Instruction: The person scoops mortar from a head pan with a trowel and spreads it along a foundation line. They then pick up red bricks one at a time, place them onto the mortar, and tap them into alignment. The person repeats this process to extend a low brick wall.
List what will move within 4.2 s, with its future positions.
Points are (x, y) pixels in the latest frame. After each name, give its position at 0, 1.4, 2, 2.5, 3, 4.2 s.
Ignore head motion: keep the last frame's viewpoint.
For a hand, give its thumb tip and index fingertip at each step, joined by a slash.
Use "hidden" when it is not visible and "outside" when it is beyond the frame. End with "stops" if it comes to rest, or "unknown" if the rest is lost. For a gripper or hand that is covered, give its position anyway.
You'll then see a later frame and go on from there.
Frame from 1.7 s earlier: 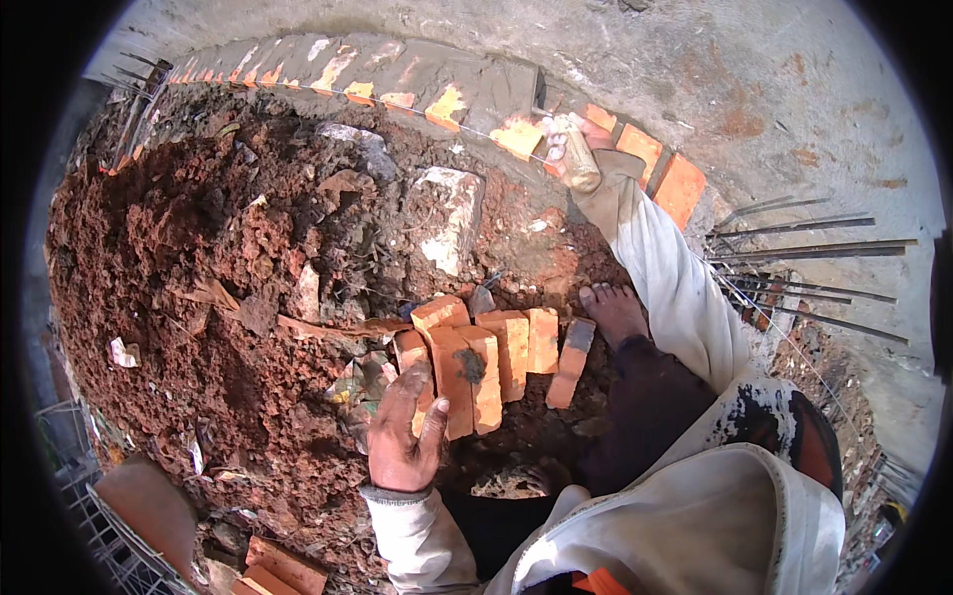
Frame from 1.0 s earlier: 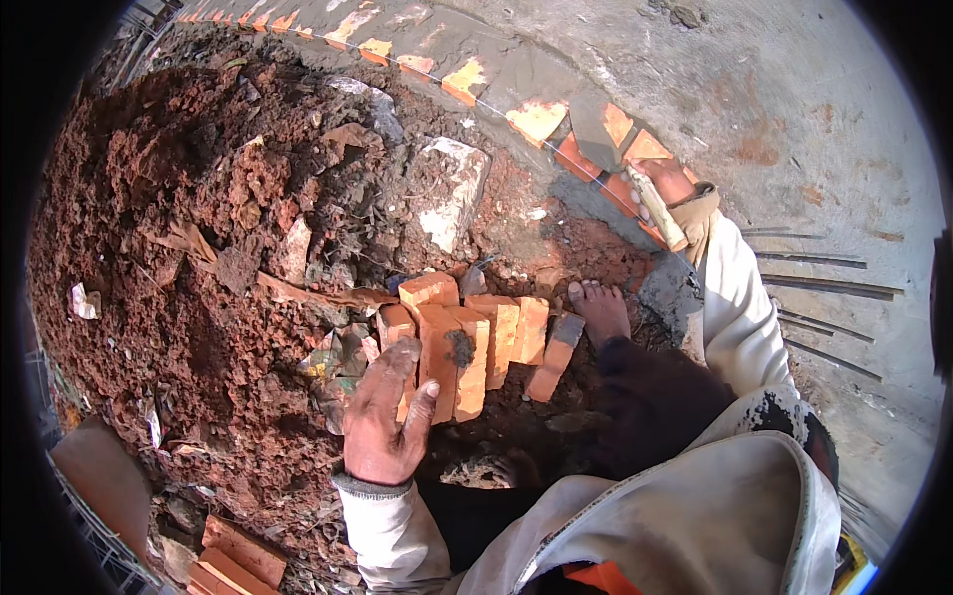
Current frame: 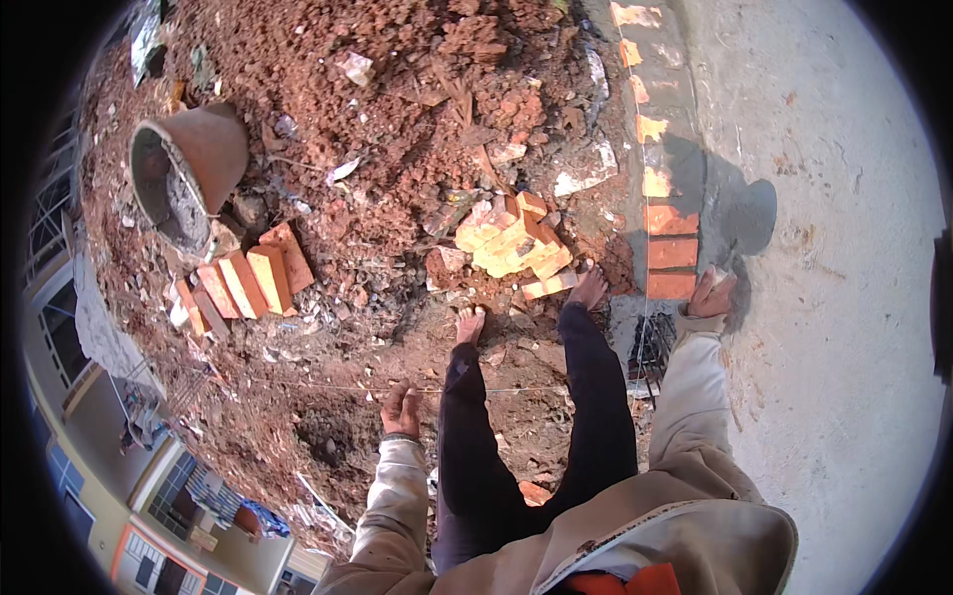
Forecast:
steel trowel with wooden handle: (724, 256) (154, 234) (458, 348) (673, 297) (686, 280) (202, 186)
left hand: (409, 391)/(408, 382) (403, 431)/(403, 427) (366, 409)/(368, 404) (340, 400)/(340, 395) (379, 405)/(373, 398) (194, 225)/(211, 220)
right hand: (709, 271)/(722, 273) (162, 256)/(164, 227) (465, 443)/(481, 398) (655, 326)/(668, 317) (663, 319)/(681, 317) (221, 208)/(210, 177)

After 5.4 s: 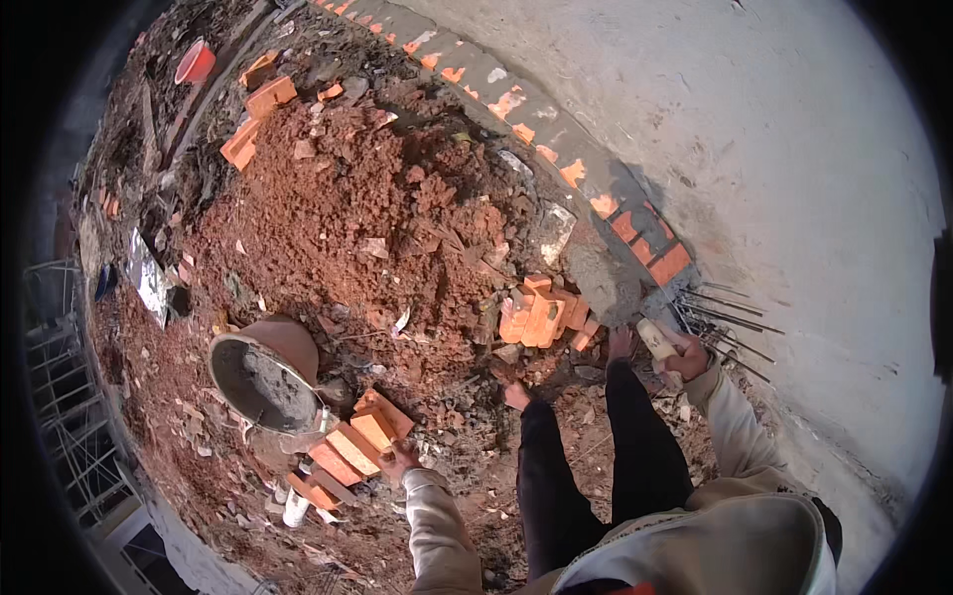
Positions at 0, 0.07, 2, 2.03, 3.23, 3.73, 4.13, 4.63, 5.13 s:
steel trowel with wooden handle: (625, 302) (653, 310) (677, 262) (678, 261) (675, 285) (687, 301) (701, 296) (695, 288) (692, 281)
left hand: (386, 432)/(385, 437) (424, 438)/(421, 444) (540, 445)/(538, 446) (539, 445)/(537, 446) (517, 423)/(513, 422) (523, 423)/(518, 423) (521, 426)/(517, 426) (525, 431)/(524, 431) (519, 436)/(517, 435)
right hand: (664, 379)/(655, 335) (680, 368)/(675, 331) (678, 289)/(687, 278) (678, 287)/(687, 276) (678, 287)/(667, 292) (689, 303)/(673, 311) (689, 323)/(696, 322) (688, 312)/(695, 303) (705, 322)/(705, 304)

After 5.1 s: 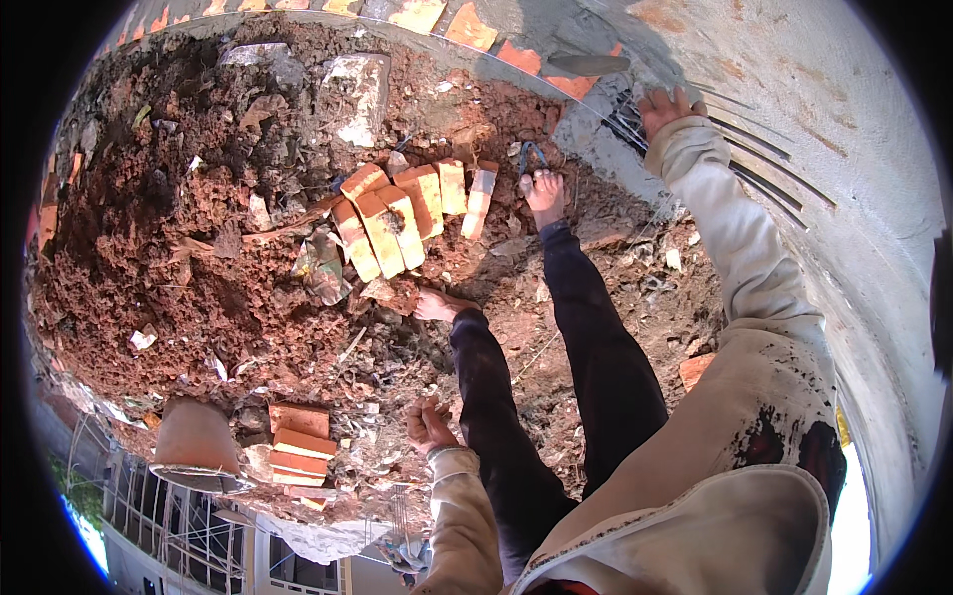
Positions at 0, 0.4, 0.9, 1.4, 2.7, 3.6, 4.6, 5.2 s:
steel trowel with wooden handle: (608, 68) (624, 68) (629, 68) (563, 110) (550, 20) (493, 67) (503, 19) (529, 10)
left hand: (424, 404)/(425, 398) (425, 403)/(425, 398) (424, 405)/(426, 402) (430, 410)/(430, 406) (477, 396)/(482, 393) (468, 406)/(473, 403) (478, 401)/(482, 399) (475, 395)/(481, 392)
right hand: (657, 137)/(648, 103) (663, 126)/(655, 88) (666, 123)/(656, 86) (541, 139)/(543, 141) (620, 51)/(605, 29) (492, 80)/(485, 84) (527, 48)/(531, 17) (571, 37)/(568, 8)

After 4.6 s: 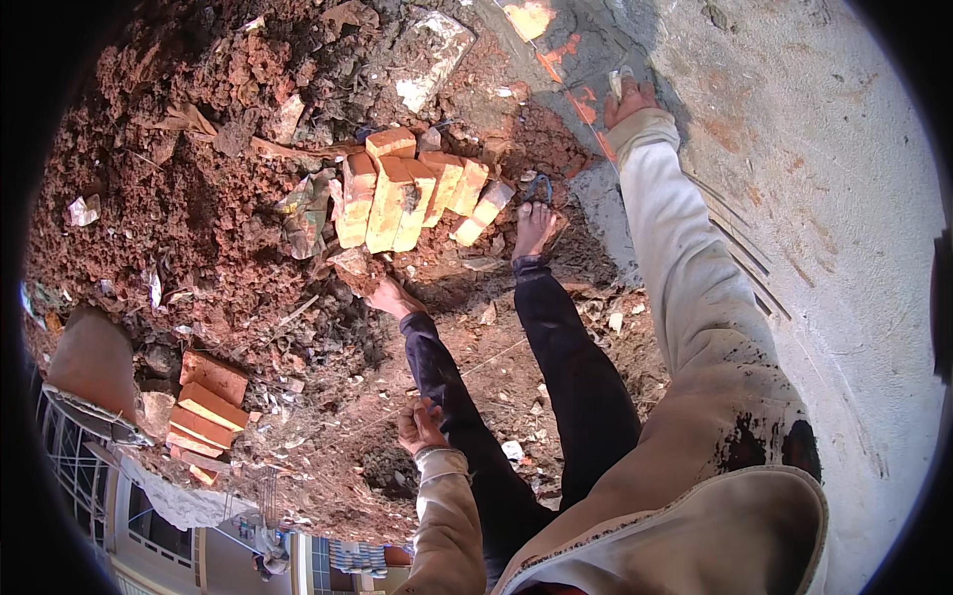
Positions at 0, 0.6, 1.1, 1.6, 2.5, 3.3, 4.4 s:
steel trowel with wooden handle: (605, 65) (626, 70) (611, 105) (611, 75) (591, 52) (638, 152) (601, 112)
left hand: (416, 404)/(419, 403) (415, 397)/(420, 396) (416, 392)/(420, 391) (411, 392)/(414, 390) (347, 367)/(345, 362) (370, 366)/(368, 360) (385, 363)/(387, 359)
right hand: (611, 101)/(626, 77) (645, 111)/(656, 86) (627, 140)/(636, 119) (620, 129)/(626, 119) (550, 99)/(556, 95) (609, 181)/(614, 178) (583, 160)/(587, 156)

